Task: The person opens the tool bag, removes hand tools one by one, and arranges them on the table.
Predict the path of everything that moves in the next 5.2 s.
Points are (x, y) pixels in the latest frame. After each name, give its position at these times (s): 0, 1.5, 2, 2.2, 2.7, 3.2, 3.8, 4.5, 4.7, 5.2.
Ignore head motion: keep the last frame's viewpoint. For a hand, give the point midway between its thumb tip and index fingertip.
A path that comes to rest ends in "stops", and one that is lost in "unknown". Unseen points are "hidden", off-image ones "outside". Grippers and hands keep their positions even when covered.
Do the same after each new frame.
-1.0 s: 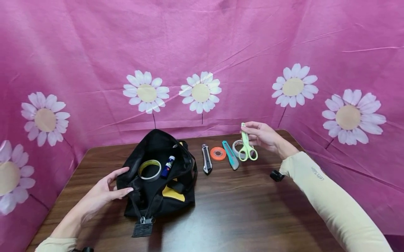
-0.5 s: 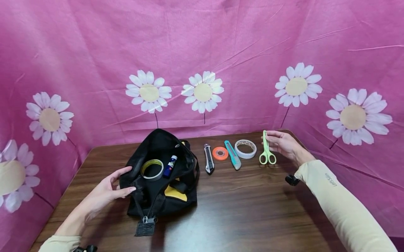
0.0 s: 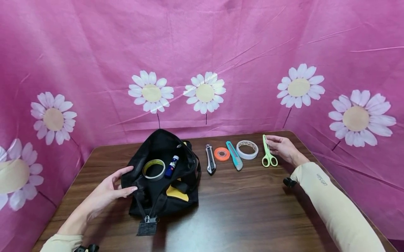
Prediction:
right hand: (271, 140) (269, 145) (254, 129) (233, 127) (186, 131) (162, 147) (160, 158) (167, 158) (167, 155) (167, 159)

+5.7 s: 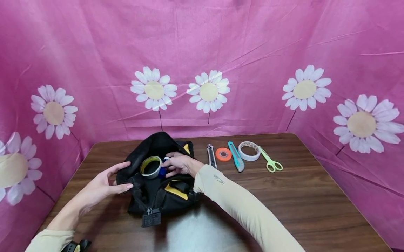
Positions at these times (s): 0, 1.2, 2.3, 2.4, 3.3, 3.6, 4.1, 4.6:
blue glue stick with white end: (164, 168) (162, 161) (191, 147) (201, 143) (268, 138) (273, 142) (272, 147) (272, 149)
right hand: (164, 163) (160, 153) (188, 139) (199, 135) (270, 133) (274, 138) (276, 143) (276, 144)

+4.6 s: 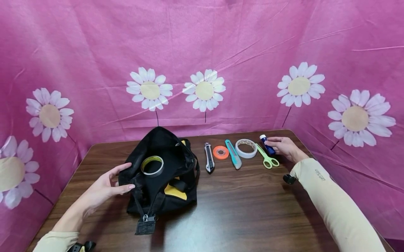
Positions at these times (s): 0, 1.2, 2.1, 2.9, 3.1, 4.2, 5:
right hand: (272, 141) (275, 144) (256, 127) (195, 130) (178, 139) (157, 154) (159, 160)

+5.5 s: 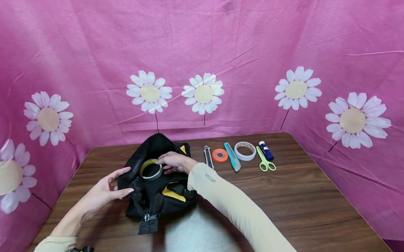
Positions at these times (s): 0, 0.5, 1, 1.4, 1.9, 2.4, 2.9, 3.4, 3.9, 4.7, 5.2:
tape roll with yellow core: (151, 169) (151, 170) (150, 172) (150, 172) (151, 169) (180, 153) (244, 135) (276, 141) (282, 147) stops
right hand: (158, 163) (155, 166) (154, 168) (154, 166) (153, 163) (188, 145) (260, 131) (292, 143) (297, 148) (294, 148) (297, 148)

